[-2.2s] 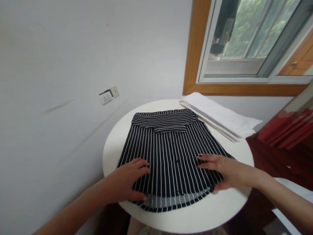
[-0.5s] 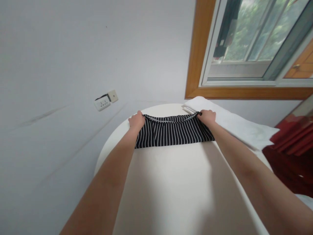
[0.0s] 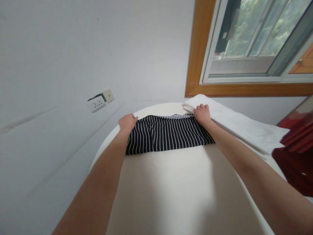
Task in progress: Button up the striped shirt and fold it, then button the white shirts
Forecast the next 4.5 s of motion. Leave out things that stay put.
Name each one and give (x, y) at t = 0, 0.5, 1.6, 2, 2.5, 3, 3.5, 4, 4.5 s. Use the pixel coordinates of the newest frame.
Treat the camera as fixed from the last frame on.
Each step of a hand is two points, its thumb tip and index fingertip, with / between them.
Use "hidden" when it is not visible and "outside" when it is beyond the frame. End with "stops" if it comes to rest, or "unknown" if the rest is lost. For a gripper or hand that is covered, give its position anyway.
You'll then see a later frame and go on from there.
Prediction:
black-and-white striped shirt: (169, 134) (169, 134) (170, 148) (168, 147) (165, 147) (167, 145) (168, 146) (171, 146) (173, 146)
left hand: (137, 117)/(134, 120) (161, 127)/(159, 122) (149, 141)/(145, 130) (132, 138)/(118, 141) (135, 142)/(122, 144) (135, 141)/(131, 137) (135, 139)/(132, 139) (131, 138)/(128, 140) (138, 143)/(127, 146)
right hand: (195, 111)/(195, 113) (180, 122)/(179, 117) (198, 138)/(197, 131) (207, 134)/(215, 137) (200, 135)/(206, 135) (200, 135)/(205, 136) (201, 136)/(205, 137) (205, 135)/(210, 137) (211, 134)/(215, 137)

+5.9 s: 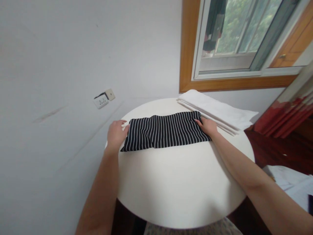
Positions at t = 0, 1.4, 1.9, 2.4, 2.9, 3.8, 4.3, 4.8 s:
black-and-white striped shirt: (165, 131) (167, 131) (176, 128) (215, 98) (212, 111) (214, 108) (212, 109) (216, 108)
left hand: (131, 126)/(129, 124) (139, 128)/(138, 125) (144, 118)/(144, 115) (181, 80)/(181, 79) (193, 92)/(188, 84) (188, 86)/(185, 87) (196, 92)/(195, 91) (186, 98)/(185, 94)
right hand: (196, 121)/(202, 123) (197, 118)/(199, 122) (204, 105)/(205, 112) unknown

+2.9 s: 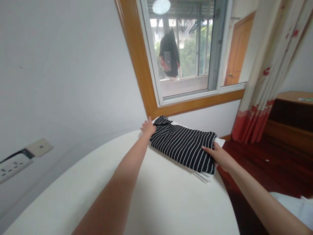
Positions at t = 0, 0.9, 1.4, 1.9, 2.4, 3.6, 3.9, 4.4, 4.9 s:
black-and-white striped shirt: (183, 144) (182, 143) (180, 144) (181, 145) (179, 146) (179, 146) (179, 146) (177, 141) (170, 144)
left hand: (157, 125)/(150, 117) (150, 120)/(148, 120) (160, 125)/(160, 123) (147, 136)/(146, 131) (117, 223)/(117, 200) unknown

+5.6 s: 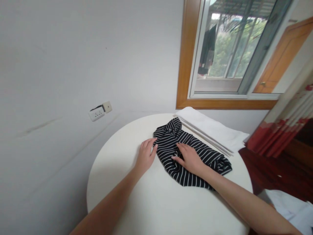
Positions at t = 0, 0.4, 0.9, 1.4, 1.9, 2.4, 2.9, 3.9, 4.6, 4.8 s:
black-and-white striped shirt: (188, 153) (174, 168) (172, 184) (176, 183) (174, 189) stops
left hand: (156, 146)/(158, 140) (161, 150)/(164, 146) (154, 171)/(158, 163) (141, 134)/(143, 133) (172, 160)/(177, 151) (172, 151)/(177, 148) (172, 153)/(176, 152) (166, 147)/(167, 147) (173, 153)/(176, 151) (172, 153)/(176, 151)
right hand: (174, 157)/(175, 147) (174, 196)/(165, 189) (192, 168)/(187, 167) (196, 135)/(197, 135) (183, 158)/(177, 149) (182, 149)/(179, 149) (181, 150)/(179, 152) (190, 142)/(188, 144) (193, 140)/(190, 140) (193, 140)/(191, 141)

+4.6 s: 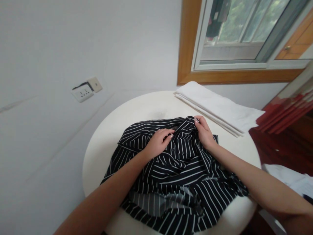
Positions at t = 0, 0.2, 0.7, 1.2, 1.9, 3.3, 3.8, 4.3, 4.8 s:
left hand: (171, 136)/(175, 133) (170, 136)/(175, 134) (170, 134)/(173, 133) (170, 134)/(170, 133) (167, 135)/(172, 132) (173, 139)/(174, 138) (175, 141)/(174, 143) (172, 139)/(175, 140) (153, 125)/(155, 121)
right hand: (195, 122)/(193, 121) (196, 122)/(193, 122) (196, 122)/(193, 122) (193, 123)/(190, 124) (204, 117)/(200, 120) (193, 126)/(192, 115) (177, 143)/(172, 140) (178, 143)/(178, 144) (186, 131)/(182, 126)

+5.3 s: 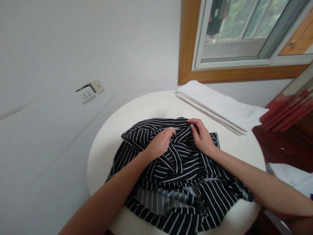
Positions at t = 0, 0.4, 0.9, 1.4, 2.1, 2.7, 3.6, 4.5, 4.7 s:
black-and-white striped shirt: (175, 171) (175, 173) (175, 174) (175, 173) (175, 173) (175, 173) (179, 164) (179, 168) (179, 168)
left hand: (171, 136)/(177, 135) (178, 145)/(183, 139) (177, 140)/(179, 137) (177, 140)/(177, 139) (177, 141)/(177, 140) (178, 142)/(178, 143) (144, 119)/(147, 121) (175, 139)/(180, 138) (176, 141)/(180, 136)
right hand: (193, 127)/(188, 122) (195, 124)/(192, 121) (189, 129)/(184, 124) (181, 143)/(174, 136) (180, 143)/(177, 140) (181, 142)/(180, 144) (197, 127)/(200, 127) (191, 125)/(193, 127) (190, 126)/(192, 128)

